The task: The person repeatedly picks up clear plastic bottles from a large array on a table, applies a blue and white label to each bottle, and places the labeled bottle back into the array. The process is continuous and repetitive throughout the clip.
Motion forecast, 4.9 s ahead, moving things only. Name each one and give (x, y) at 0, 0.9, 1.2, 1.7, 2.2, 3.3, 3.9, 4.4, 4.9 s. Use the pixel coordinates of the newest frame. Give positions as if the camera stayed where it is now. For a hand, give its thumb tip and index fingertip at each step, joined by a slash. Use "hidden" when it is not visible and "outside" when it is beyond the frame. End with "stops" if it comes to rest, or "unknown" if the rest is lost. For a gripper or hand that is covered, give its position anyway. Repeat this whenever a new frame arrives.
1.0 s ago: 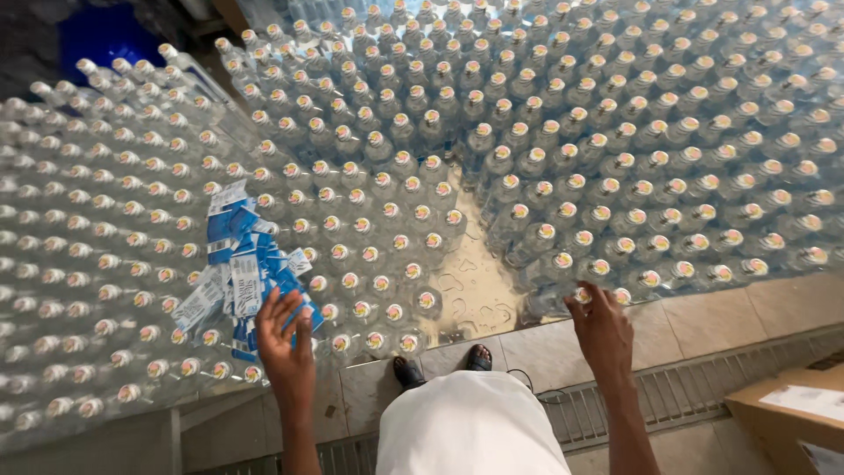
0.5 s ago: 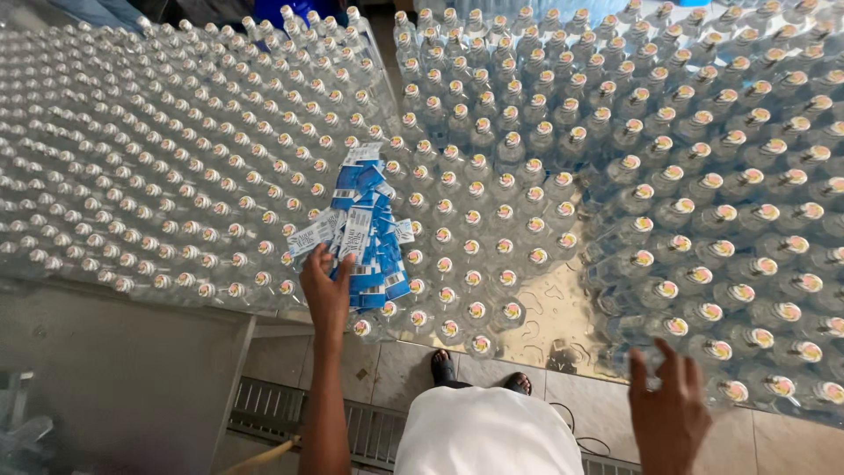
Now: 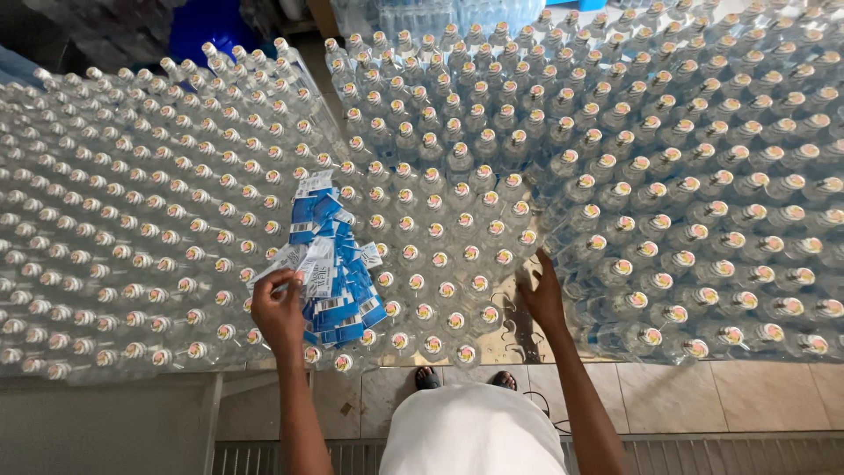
clear plastic bottle: (524, 247) (525, 312) (525, 315) (512, 314) (476, 309) (580, 334) (592, 329) (600, 326) (600, 326)
blue and white label sleeve: (316, 265) (475, 270) (500, 284) (521, 332) (500, 339) (569, 337) (581, 332) (590, 328) (590, 328)
blue and white label sleeve: hidden (324, 270) (324, 270) (324, 270) (324, 270) (324, 270) (324, 270) (319, 270) (307, 268)
left hand: (299, 276)/(291, 273) (461, 263)/(458, 266) (504, 291)/(483, 271) (515, 326)/(498, 288) (466, 286)/(444, 253) (563, 331)/(549, 272) (321, 289)/(308, 277) (323, 288)/(298, 280) (303, 290)/(298, 288)
right hand: (521, 285)/(538, 249) (524, 339)/(544, 301) (520, 344)/(542, 302) (510, 361)/(541, 284) (482, 359)/(517, 291) (586, 335)/(596, 318) (575, 317)/(585, 299) (530, 286)/(535, 257) (510, 245)/(529, 223)

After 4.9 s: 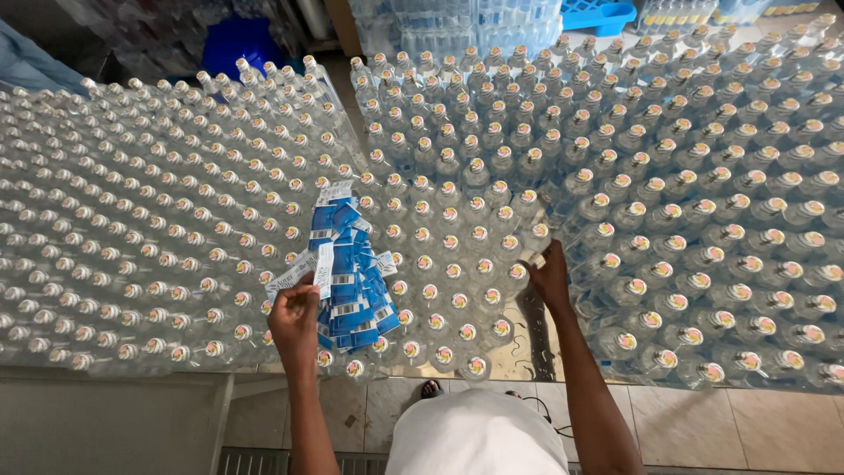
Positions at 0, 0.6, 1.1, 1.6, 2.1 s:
clear plastic bottle: (534, 244) (547, 325) (473, 339) (441, 334) (441, 376)
blue and white label sleeve: (323, 270) (402, 271) (447, 289) (461, 327) (472, 362)
left hand: (318, 291)/(314, 289) (388, 269)/(391, 268) (438, 289)/(438, 285) (461, 344)/(461, 311) (477, 384)/(487, 354)
right hand: (522, 258)/(541, 238) (535, 347)/(572, 324) (477, 366)/(505, 332) (457, 368)/(507, 322) (457, 301)/(480, 316)

